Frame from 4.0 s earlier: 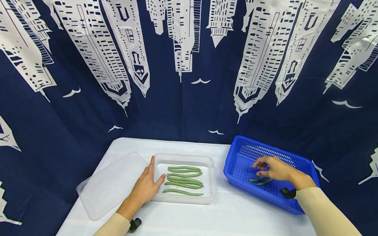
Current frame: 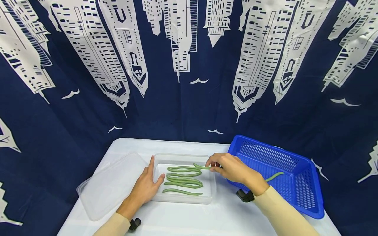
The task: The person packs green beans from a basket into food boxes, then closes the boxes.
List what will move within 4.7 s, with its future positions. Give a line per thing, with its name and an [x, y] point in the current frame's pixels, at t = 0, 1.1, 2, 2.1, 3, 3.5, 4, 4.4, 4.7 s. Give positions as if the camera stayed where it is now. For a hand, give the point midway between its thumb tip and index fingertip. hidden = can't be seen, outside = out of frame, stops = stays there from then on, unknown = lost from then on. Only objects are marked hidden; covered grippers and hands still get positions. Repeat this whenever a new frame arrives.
green bean: [209, 168] [180, 176] [180, 181] [180, 182] [182, 188] stops
right hand: [212, 169] [183, 178] [181, 183] [181, 183] [181, 182] [183, 178] [192, 174] [203, 170] [214, 168]

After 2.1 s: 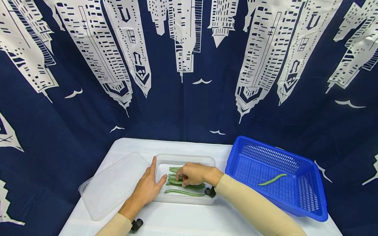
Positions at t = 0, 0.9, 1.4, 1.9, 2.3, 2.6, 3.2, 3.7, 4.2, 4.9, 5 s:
right hand: [183, 184] [183, 183] [185, 179] [195, 175] [206, 171] [217, 169] [239, 167] [256, 172] [268, 178] [272, 183] [272, 183]

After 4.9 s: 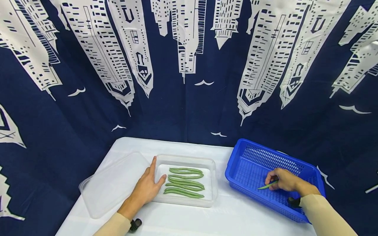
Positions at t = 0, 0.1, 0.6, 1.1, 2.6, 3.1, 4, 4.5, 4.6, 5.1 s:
green bean: [271, 184] [271, 184] [270, 183] [267, 179] [246, 173] [222, 177] [185, 177] stops
right hand: [273, 187] [273, 187] [272, 185] [269, 180] [247, 174] [222, 178] [188, 175] [184, 175] stops

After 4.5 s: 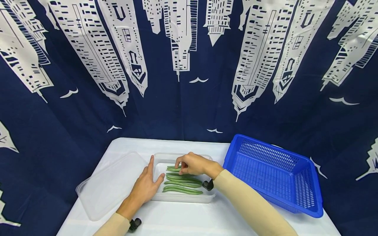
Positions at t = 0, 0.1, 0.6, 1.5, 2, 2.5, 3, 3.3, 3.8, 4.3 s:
right hand: [182, 172] [182, 173] [182, 174] [183, 171] [187, 169] [187, 173] [169, 166] [158, 162] [139, 156] [131, 160]

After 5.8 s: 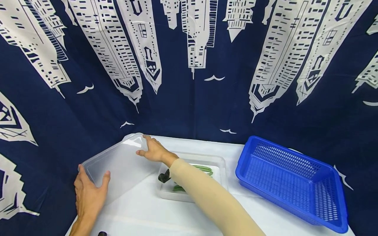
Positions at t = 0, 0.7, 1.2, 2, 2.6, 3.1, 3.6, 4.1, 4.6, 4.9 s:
translucent plastic lid: [119, 169] [119, 152] [129, 146] [154, 143] [171, 142] [189, 147] [191, 155] [194, 166] [194, 171] [194, 174]
left hand: [97, 168] [89, 159] [99, 153] [124, 150] [142, 151] [156, 155] [160, 162] [164, 172] [166, 184] [167, 186]
right hand: [144, 143] [154, 130] [165, 126] [191, 129] [212, 136] [229, 146] [231, 162] [231, 179] [227, 188] [226, 191]

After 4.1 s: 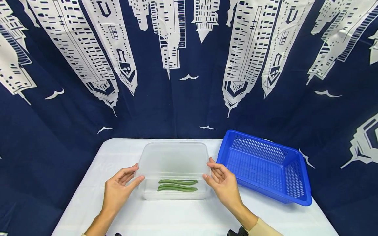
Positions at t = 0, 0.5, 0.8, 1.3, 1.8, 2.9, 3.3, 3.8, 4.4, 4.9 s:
translucent plastic lid: [174, 163] [175, 168] [175, 171] stops
left hand: [145, 172] [148, 183] [148, 186] [148, 188] [149, 189] [170, 164] stops
right hand: [210, 171] [208, 181] [206, 184] [206, 184] [207, 186] [195, 163] stops

